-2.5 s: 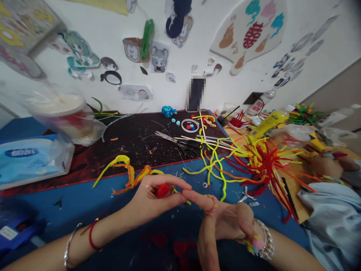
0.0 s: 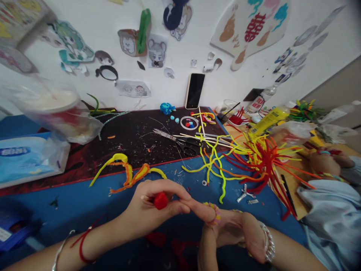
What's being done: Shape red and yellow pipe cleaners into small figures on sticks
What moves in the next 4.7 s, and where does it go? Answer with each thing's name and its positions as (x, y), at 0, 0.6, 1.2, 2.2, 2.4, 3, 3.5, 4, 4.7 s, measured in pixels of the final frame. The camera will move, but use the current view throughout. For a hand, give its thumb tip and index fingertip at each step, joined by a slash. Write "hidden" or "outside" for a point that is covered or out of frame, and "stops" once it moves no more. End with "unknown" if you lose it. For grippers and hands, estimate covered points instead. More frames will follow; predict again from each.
red pipe cleaner figure on a wooden stick: (161, 200) (162, 212) (159, 215) (162, 205) (162, 206) (177, 182) (185, 185) (185, 183) (189, 191)
left hand: (190, 208)/(189, 203) (184, 211)/(193, 201) (175, 195)/(178, 196) (184, 201)/(190, 197) (183, 199)/(189, 198) (184, 192)/(185, 183) (184, 186)/(184, 190) (183, 179)/(183, 184) (188, 186)/(188, 193)
right hand: (256, 255)/(168, 210) (260, 259)/(173, 210) (261, 258)/(176, 198) (257, 246)/(171, 199) (258, 246)/(169, 198) (196, 189)/(189, 180) (189, 187)/(189, 182) (192, 183)/(193, 174) (194, 190)/(197, 178)

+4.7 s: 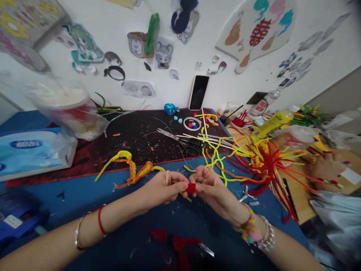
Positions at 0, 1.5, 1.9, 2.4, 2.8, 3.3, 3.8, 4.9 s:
red pipe cleaner figure on a wooden stick: (191, 188) (186, 185) (188, 180) (189, 182) (193, 187) (189, 182) (187, 191) (190, 191)
left hand: (190, 184)/(190, 191) (179, 184)/(179, 185) (185, 182)/(185, 187) (188, 185)/(186, 191) (194, 194)/(190, 205) (190, 189)/(183, 198) (182, 187)/(177, 197) (194, 200)/(188, 202)
right hand: (197, 187)/(199, 177) (190, 188)/(186, 198) (194, 179)/(193, 189) (190, 185)/(185, 185) (193, 186)/(193, 197) (191, 182)/(184, 185) (188, 188)/(191, 200) (189, 180)/(191, 192)

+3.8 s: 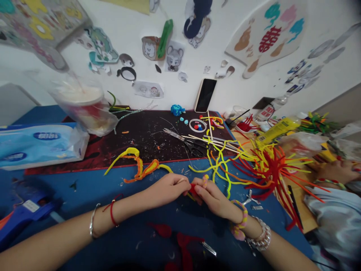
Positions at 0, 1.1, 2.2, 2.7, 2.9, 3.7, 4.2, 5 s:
left hand: (188, 185)/(183, 194) (199, 198)/(193, 200) (198, 194)/(185, 194) (198, 194)/(185, 193) (197, 190)/(184, 192) (192, 190)/(186, 195) (191, 192)/(185, 196) (190, 193)/(185, 197)
right hand: (194, 186)/(196, 198) (195, 179)/(196, 190) unknown

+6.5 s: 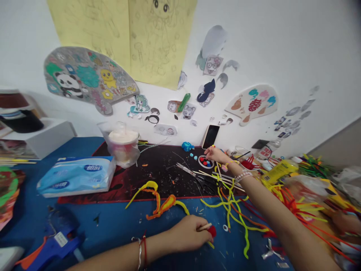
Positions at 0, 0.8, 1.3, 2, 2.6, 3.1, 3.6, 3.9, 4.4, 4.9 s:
red pipe cleaner figure on a wooden stick: (212, 231) (211, 231) (211, 228) (198, 199) (203, 192) (208, 192) (206, 187) (206, 188) (207, 189) (207, 192)
left hand: (212, 238)/(202, 238) (212, 238)/(202, 240) (211, 231)/(208, 238) (203, 204)/(201, 208) (200, 194)/(203, 193) (204, 196)/(203, 193) (200, 196)/(200, 191) (201, 195)/(199, 191) (202, 193)/(199, 192) (204, 199)/(201, 196)
right hand: (205, 155)/(204, 153) (205, 156)/(204, 154) (207, 158)/(207, 156) (202, 179)/(198, 183) (206, 191)/(206, 186) (207, 196)/(204, 185) (210, 192)/(205, 180) (209, 192)/(205, 181) (210, 194)/(206, 183) (208, 200)/(205, 189)

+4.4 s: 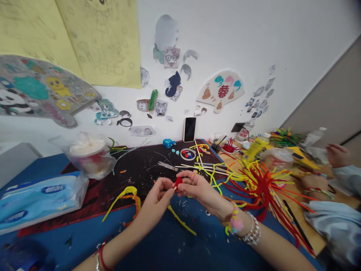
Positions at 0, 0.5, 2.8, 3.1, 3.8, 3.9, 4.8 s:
red pipe cleaner figure on a wooden stick: (178, 183) (179, 186) (178, 203) (176, 204) (181, 211) stops
left hand: (174, 188)/(173, 187) (176, 194)/(175, 190) (179, 207)/(175, 212) (174, 205)/(173, 212) (178, 215)/(178, 216) stops
right hand: (180, 187)/(178, 177) (179, 194)/(176, 184) (201, 255)/(208, 259) unknown

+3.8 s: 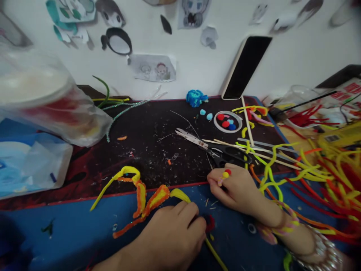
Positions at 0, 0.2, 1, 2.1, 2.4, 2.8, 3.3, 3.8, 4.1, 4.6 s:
red pipe cleaner figure on a wooden stick: (209, 224) (209, 223) (210, 221) (212, 225) (212, 227) (211, 225) (212, 235) (207, 214) (205, 212) (204, 199)
left hand: (204, 233)/(202, 229) (204, 232)/(202, 229) (204, 229)/(202, 230) (206, 231)/(207, 232) (206, 230)/(207, 232) (206, 234)/(204, 232) (206, 240)/(204, 234) (202, 223)/(206, 217) (202, 220)/(205, 211) (190, 216)/(200, 204)
right hand: (211, 180)/(214, 187) (211, 180)/(215, 187) (210, 180)/(216, 187) (206, 196)/(215, 193) (241, 175)/(245, 177) (233, 181)/(233, 177) (254, 179)/(253, 179) (221, 235)/(201, 212) (215, 221)/(208, 210) (214, 205)/(204, 180)

